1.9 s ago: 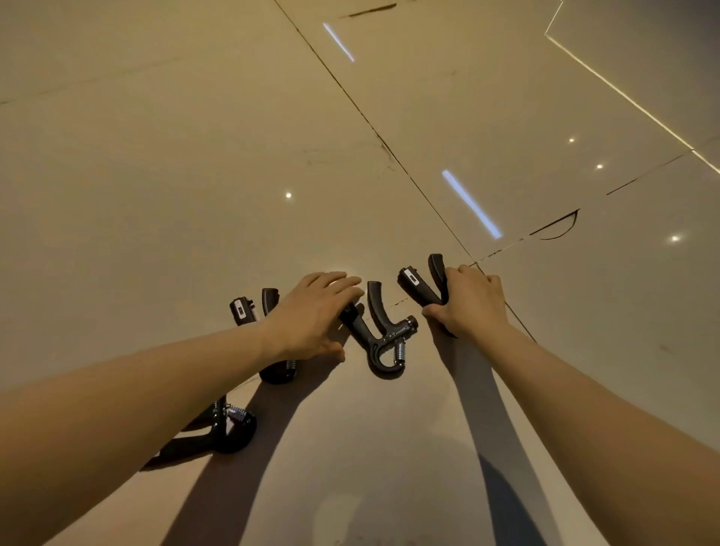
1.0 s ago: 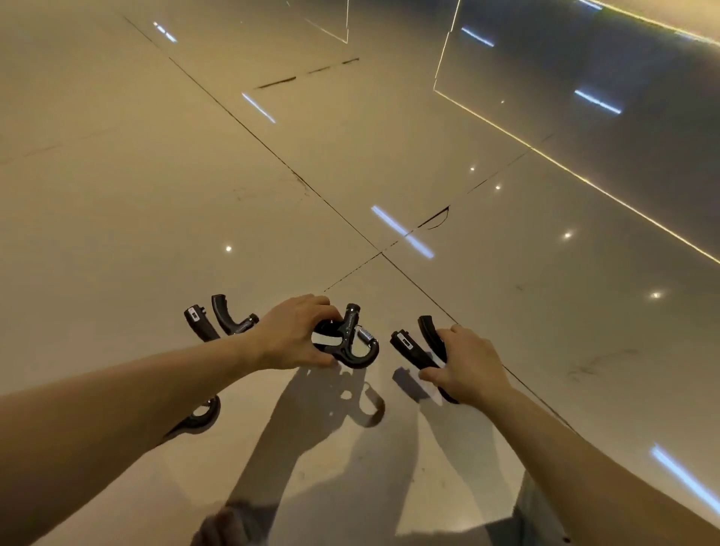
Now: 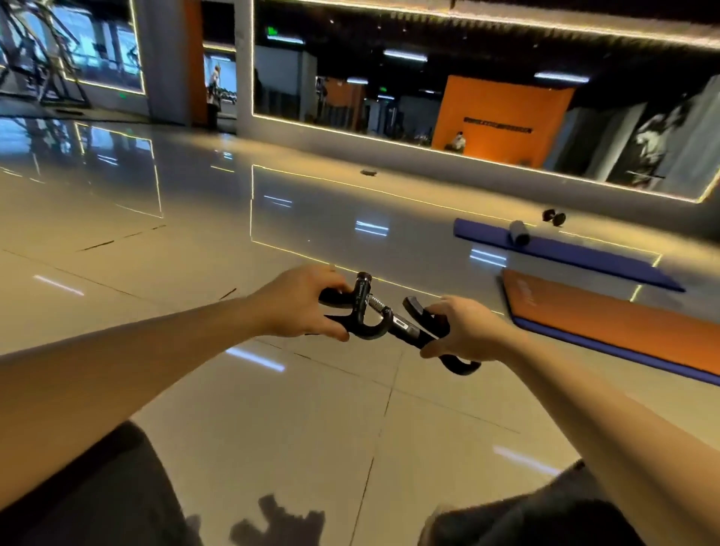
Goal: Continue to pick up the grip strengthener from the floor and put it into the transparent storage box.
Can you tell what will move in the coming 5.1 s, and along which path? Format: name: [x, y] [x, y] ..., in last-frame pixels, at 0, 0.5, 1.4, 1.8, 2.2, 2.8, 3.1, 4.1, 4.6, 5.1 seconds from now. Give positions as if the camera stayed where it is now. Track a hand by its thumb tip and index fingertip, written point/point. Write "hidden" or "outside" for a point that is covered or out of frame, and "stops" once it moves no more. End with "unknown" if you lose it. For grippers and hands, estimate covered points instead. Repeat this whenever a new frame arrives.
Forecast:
black grip strengthener: [356, 310] [629, 418] [703, 471] [697, 473] [686, 476] [713, 510] [703, 510] outside [715, 501] [700, 496]
black grip strengthener: [431, 334] outside outside outside outside outside outside outside outside outside
left hand: [348, 336]/[352, 298] [628, 450]/[611, 398] [705, 490]/[689, 455] [698, 487]/[685, 455] [691, 494]/[675, 461] outside/[707, 501] [712, 524]/[693, 497] outside/[707, 486] [716, 488]/[697, 488] [688, 510]/[689, 478]
right hand: [418, 351]/[425, 329] outside/[709, 452] outside outside outside outside outside outside outside outside

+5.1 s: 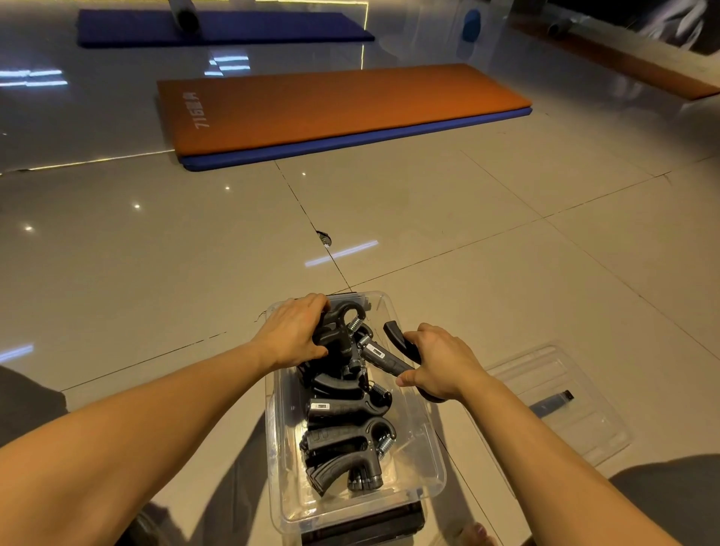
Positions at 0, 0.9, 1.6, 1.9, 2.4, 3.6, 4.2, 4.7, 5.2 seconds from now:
black grip strengthener: [338, 326] [348, 345] [346, 343] [343, 342] [338, 338] stops
black grip strengthener: [398, 359] [401, 356] [397, 356] [395, 355] [376, 359] [347, 395] [347, 392] [349, 392] [322, 417]
left hand: [331, 350]/[327, 311] [347, 349]/[347, 317] [331, 351]/[337, 318] [321, 358]/[330, 316] [345, 366]/[346, 310] [334, 415]/[332, 368] [336, 411]/[326, 359] [338, 409]/[329, 350] [255, 394]/[246, 370]
right hand: [391, 374]/[400, 335] [394, 372]/[406, 337] [390, 372]/[398, 333] [389, 372]/[396, 332] [378, 385]/[385, 343] [405, 363]/[406, 343] [418, 370]/[405, 348] [415, 381]/[405, 351] [325, 391]/[330, 368]

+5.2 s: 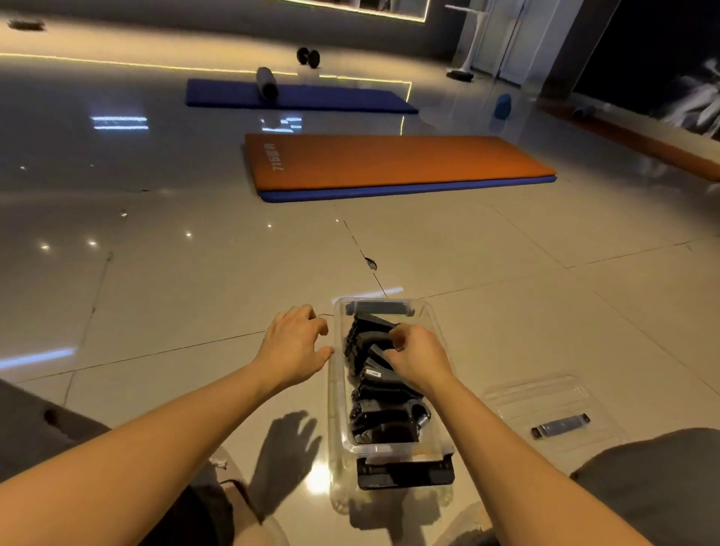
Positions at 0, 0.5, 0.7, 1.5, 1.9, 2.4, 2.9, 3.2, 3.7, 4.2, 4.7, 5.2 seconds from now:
black grip strengthener: hidden hidden hidden outside outside outside hidden hidden hidden hidden [303, 366] [407, 345]
black grip strengthener: hidden hidden hidden outside outside outside outside outside hidden outside [453, 382] [494, 376]
left hand: [337, 344]/[328, 330] outside outside unknown
right hand: [386, 350]/[389, 337] outside/[14, 369] outside unknown

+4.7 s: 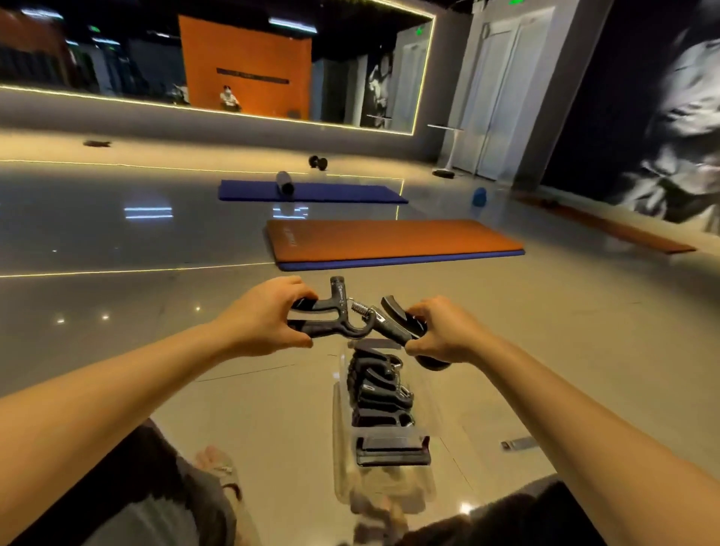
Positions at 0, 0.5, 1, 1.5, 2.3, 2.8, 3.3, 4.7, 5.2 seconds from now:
black grip strengthener: [334, 313] [389, 343] [391, 358] [391, 384] [386, 378] [389, 380] stops
black grip strengthener: [405, 330] [446, 360] [432, 337] [435, 357] [427, 355] [416, 344] [412, 314] [397, 409] [393, 417]
left hand: [318, 339]/[322, 300] [375, 354]/[382, 327] [385, 362]/[388, 341] [390, 388]/[392, 365] [383, 374]/[377, 349] [406, 354]/[411, 336] [398, 315]/[394, 311] [398, 413]/[388, 389] [394, 424]/[381, 399]
right hand: [402, 347]/[402, 328] [443, 371]/[448, 359] [434, 345]/[438, 336] [437, 365]/[441, 358] [432, 363]/[434, 356] [419, 352]/[419, 344] [424, 325]/[421, 309] [423, 387]/[424, 368] [423, 389]/[424, 362]

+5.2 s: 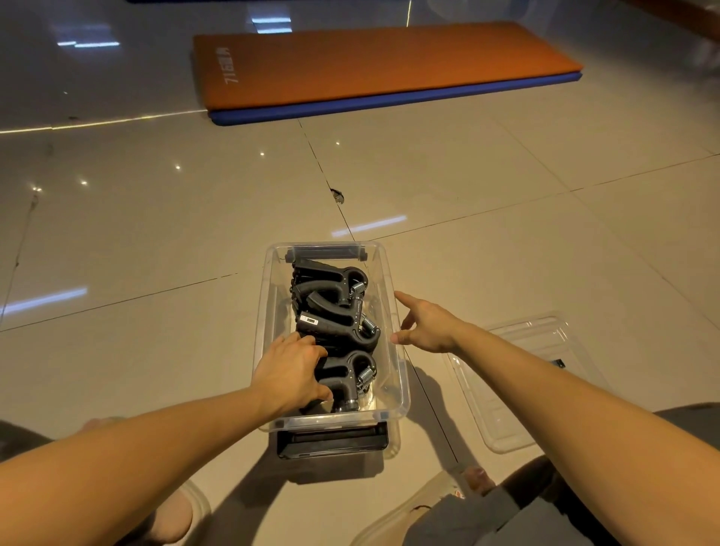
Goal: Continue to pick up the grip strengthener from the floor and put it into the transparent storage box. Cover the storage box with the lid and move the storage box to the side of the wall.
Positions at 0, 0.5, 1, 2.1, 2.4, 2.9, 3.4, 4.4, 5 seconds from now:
transparent storage box: [332, 341] [332, 341] [332, 341] [332, 341] [332, 341] [332, 341] [332, 341] [370, 347] [365, 340]
transparent lid with black handle: [529, 377] [529, 377] [541, 381] [543, 382] [538, 344] [156, 305] [94, 272] [403, 301] [399, 300]
left hand: [340, 392]/[328, 347] [344, 379]/[328, 344] [317, 350]/[280, 311] [343, 357]/[295, 314] [369, 344]/[323, 293] [283, 225]/[219, 149] [147, 199]/[136, 221] [287, 354]/[286, 371] [302, 409]/[306, 470]
right hand: [389, 338]/[396, 288] [390, 336]/[401, 307] [467, 393]/[480, 388] [479, 357]/[480, 365] [501, 310]/[503, 322] [341, 169]/[345, 186] [287, 129]/[328, 133] [329, 240]/[343, 250] [328, 255]/[342, 258]

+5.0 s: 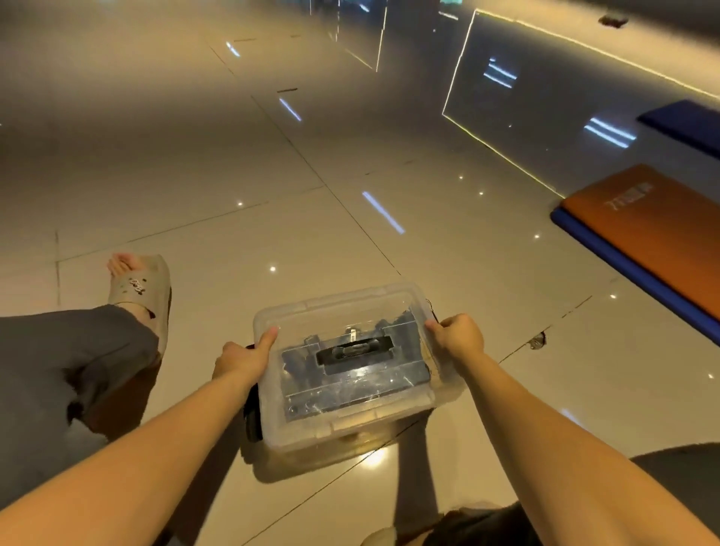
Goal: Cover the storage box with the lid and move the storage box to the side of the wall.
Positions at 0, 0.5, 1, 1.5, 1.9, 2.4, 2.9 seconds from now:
transparent storage box: [351, 377] [351, 380] [348, 377] [186, 373] outside outside outside
transparent lid with black handle: [353, 352] [347, 355] [346, 353] [178, 346] outside outside outside
left hand: [276, 326]/[242, 352] [271, 363]/[246, 367] [264, 368]/[254, 364] [59, 393]/[53, 386] outside outside outside
right hand: [425, 320]/[432, 338] [420, 335]/[436, 341] [423, 342]/[429, 339] [274, 314]/[280, 307] [8, 289]/[13, 268] outside outside

